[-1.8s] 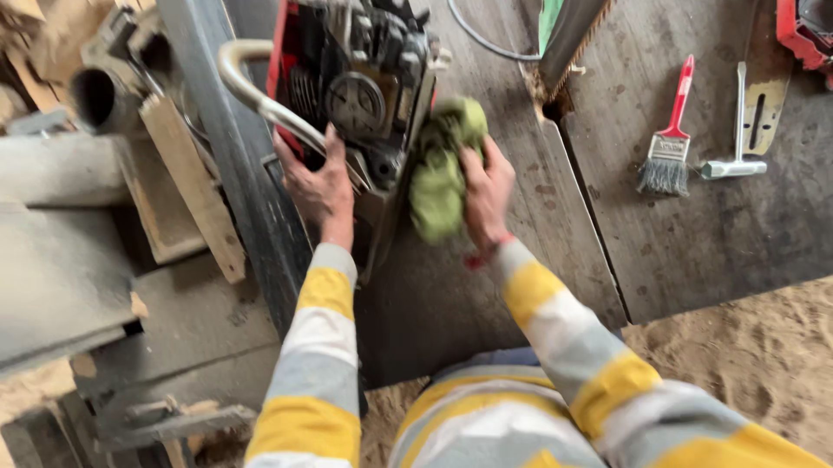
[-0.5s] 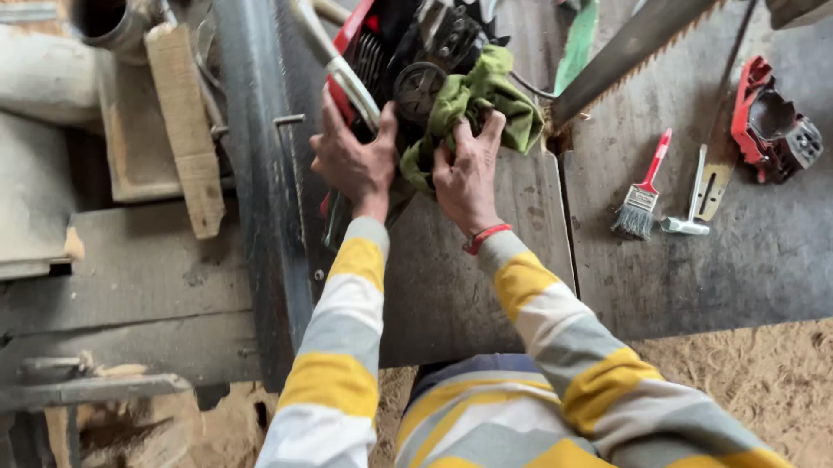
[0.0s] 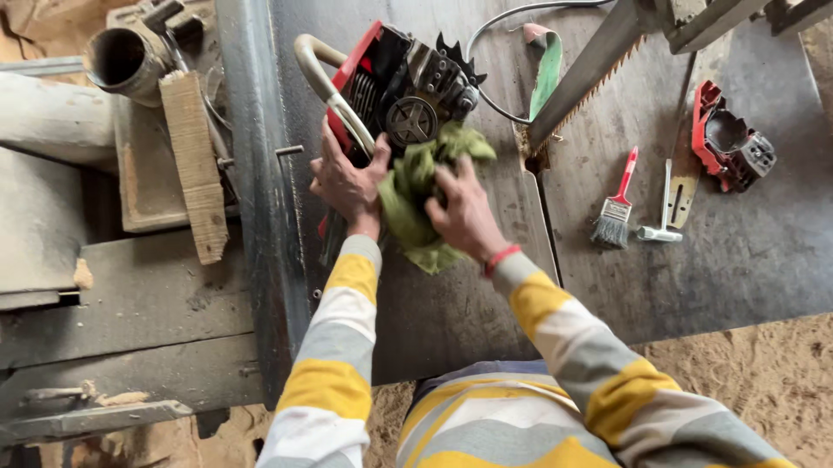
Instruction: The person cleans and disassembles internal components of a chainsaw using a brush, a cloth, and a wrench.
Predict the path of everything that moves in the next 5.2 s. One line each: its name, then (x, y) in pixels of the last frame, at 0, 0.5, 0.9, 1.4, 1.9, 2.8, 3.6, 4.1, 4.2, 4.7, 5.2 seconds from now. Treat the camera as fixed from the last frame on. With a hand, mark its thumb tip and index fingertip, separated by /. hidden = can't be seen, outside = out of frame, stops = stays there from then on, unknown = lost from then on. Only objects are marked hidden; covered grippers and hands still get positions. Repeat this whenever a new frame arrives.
red and black chainsaw body: (397, 112) (400, 124) (414, 129) (426, 132) (413, 127) (422, 138) (424, 132) stops
green cloth: (424, 195) (433, 181) (449, 160) (528, 272) (553, 251) stops
metal T-shaped socket wrench: (665, 208) (665, 208) (665, 208) (665, 208) (664, 202) (597, 215) (424, 203) (431, 180) (433, 179) (428, 196) (421, 183)
left hand: (385, 141)/(323, 119) (414, 158)/(349, 124) (428, 169)/(365, 125) (415, 164)/(355, 119) (396, 158)/(334, 116) (417, 170)/(346, 118) (423, 179)/(351, 119) (423, 181)/(352, 119) (422, 180)/(352, 119) (425, 179)/(351, 118) (417, 178)/(353, 115)
right hand: (439, 190)/(438, 177) (493, 181)/(491, 149) (445, 207)/(446, 179) (516, 241)/(519, 225) (606, 201)/(636, 196) (602, 225)/(594, 221) (425, 200)/(415, 182) (436, 194)/(430, 185) (435, 192)/(431, 184) (425, 205)/(426, 196) (415, 192)/(416, 181)

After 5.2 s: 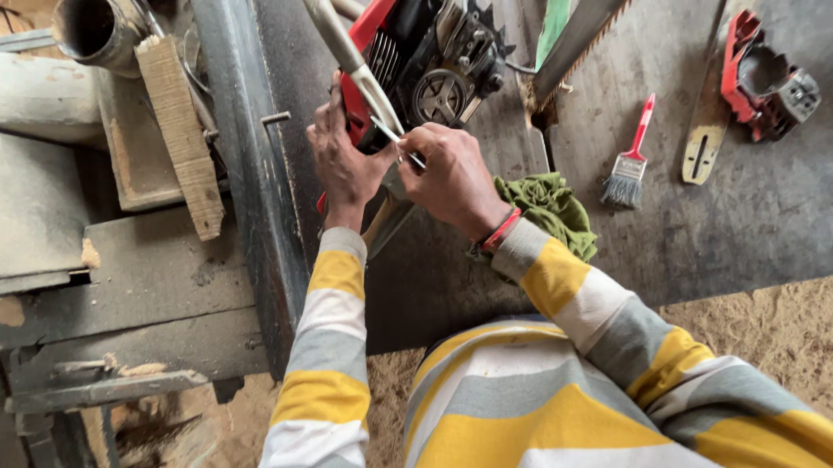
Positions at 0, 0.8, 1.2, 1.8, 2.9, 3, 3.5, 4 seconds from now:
metal T-shaped socket wrench: (407, 151) (416, 158) (413, 161) (412, 171) (427, 169) (427, 163) (410, 158) (427, 158)
left hand: (409, 144)/(335, 77) (413, 149)/(336, 84) (414, 147)/(334, 83) (414, 145)/(335, 81) (421, 157)/(336, 79) (421, 161)/(335, 79) (420, 163)/(338, 78) (430, 168)/(341, 79)
right hand: (404, 161)/(405, 148) (413, 166)/(411, 155) (409, 168)/(407, 153) (409, 176)/(418, 173) (423, 174)/(425, 168) (429, 169)/(432, 163) (412, 157)/(420, 160) (429, 153)/(430, 154)

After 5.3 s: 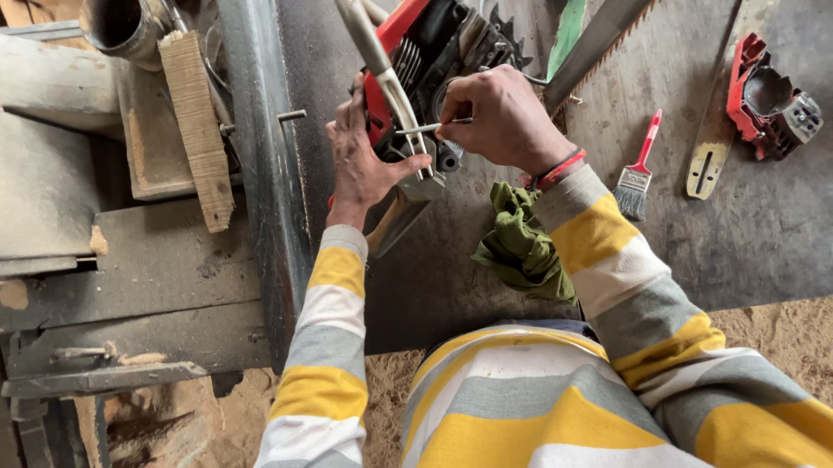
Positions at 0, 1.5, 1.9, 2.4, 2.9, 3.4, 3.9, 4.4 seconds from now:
red and black chainsaw body: (424, 96) (449, 100) (448, 103) (444, 105) (446, 102) (448, 100) (444, 101) (438, 102)
metal T-shaped socket wrench: (440, 126) (446, 178) (457, 168) (459, 162) (454, 157) (465, 148) (452, 162) (450, 147)
left hand: (437, 170)/(361, 79) (436, 192)/(392, 99) (433, 195)/(387, 101) (430, 196)/(385, 104) (434, 196)/(390, 103) (433, 200)/(391, 106) (429, 198)/(383, 105) (429, 199)/(382, 106)
right hand: (444, 127)/(448, 118) (446, 171)/(440, 171) (458, 162)/(452, 161) (452, 161)/(457, 158) (461, 155)/(460, 155) (474, 145)/(476, 148) (445, 169)/(448, 167) (445, 147)/(453, 147)

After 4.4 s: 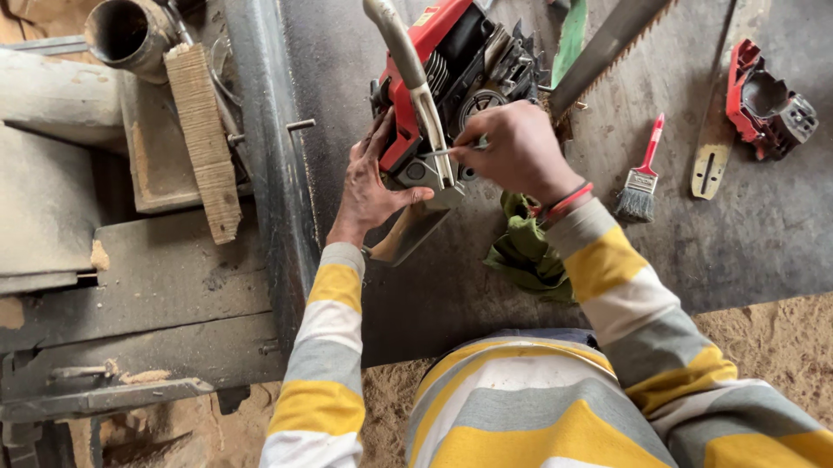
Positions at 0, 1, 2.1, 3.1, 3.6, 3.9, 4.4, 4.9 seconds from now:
metal T-shaped socket wrench: (458, 149) (458, 147) (456, 156) (476, 171) (475, 150) (462, 154) (465, 157) (470, 120)
left hand: (436, 202)/(390, 111) (428, 197)/(384, 104) (429, 198)/(384, 107) (430, 194)/(380, 103) (423, 182)/(379, 110) (397, 154)/(379, 111) (398, 159)/(380, 112) (404, 149)/(384, 119)
right hand: (454, 150)/(461, 149) (462, 151)/(465, 153) (460, 161)/(465, 162) (485, 157)/(478, 171) (477, 151)/(481, 149) (464, 154)/(467, 157) (465, 157)/(464, 167) (476, 126)/(476, 135)

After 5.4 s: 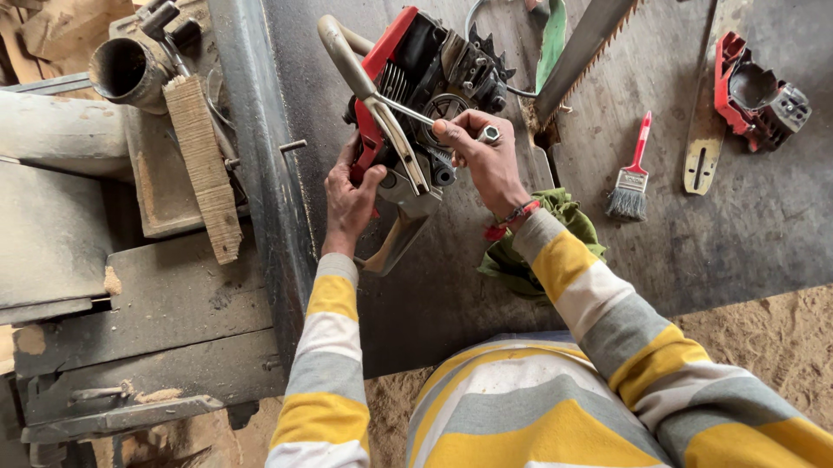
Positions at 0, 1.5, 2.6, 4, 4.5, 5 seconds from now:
metal T-shaped socket wrench: (437, 124) (411, 115) (424, 111) (422, 179) (437, 172) (424, 190)
left hand: (378, 167)/(363, 126) (361, 172)/(364, 169) (382, 156)/(365, 167) (381, 170)/(373, 158) (378, 168)/(371, 155) (380, 163)/(369, 155)
right hand: (440, 126)/(445, 139) (393, 124)/(393, 114) (415, 113)/(408, 105) (428, 179)/(427, 177) (437, 172)/(438, 167) (427, 196)/(423, 181)

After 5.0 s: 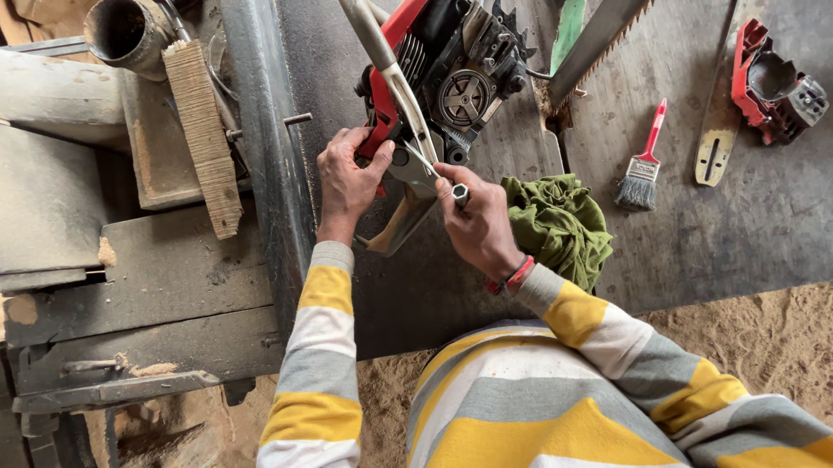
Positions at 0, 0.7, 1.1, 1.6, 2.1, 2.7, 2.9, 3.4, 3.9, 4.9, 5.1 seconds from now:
metal T-shaped socket wrench: (437, 174) (433, 176) (440, 171) (442, 161) (443, 167) (436, 151) (435, 153) (425, 173) (475, 89) (433, 21) (430, 29)
right hand: (440, 181)/(437, 164) (431, 184)/(426, 168) (444, 177)/(435, 162) (446, 167)/(436, 158) (447, 171)/(439, 157) (437, 160)/(433, 152) (435, 157)/(432, 147) (441, 191)/(426, 142) (477, 84)/(479, 84) (440, 11)/(442, 12) (435, 14)/(436, 13)

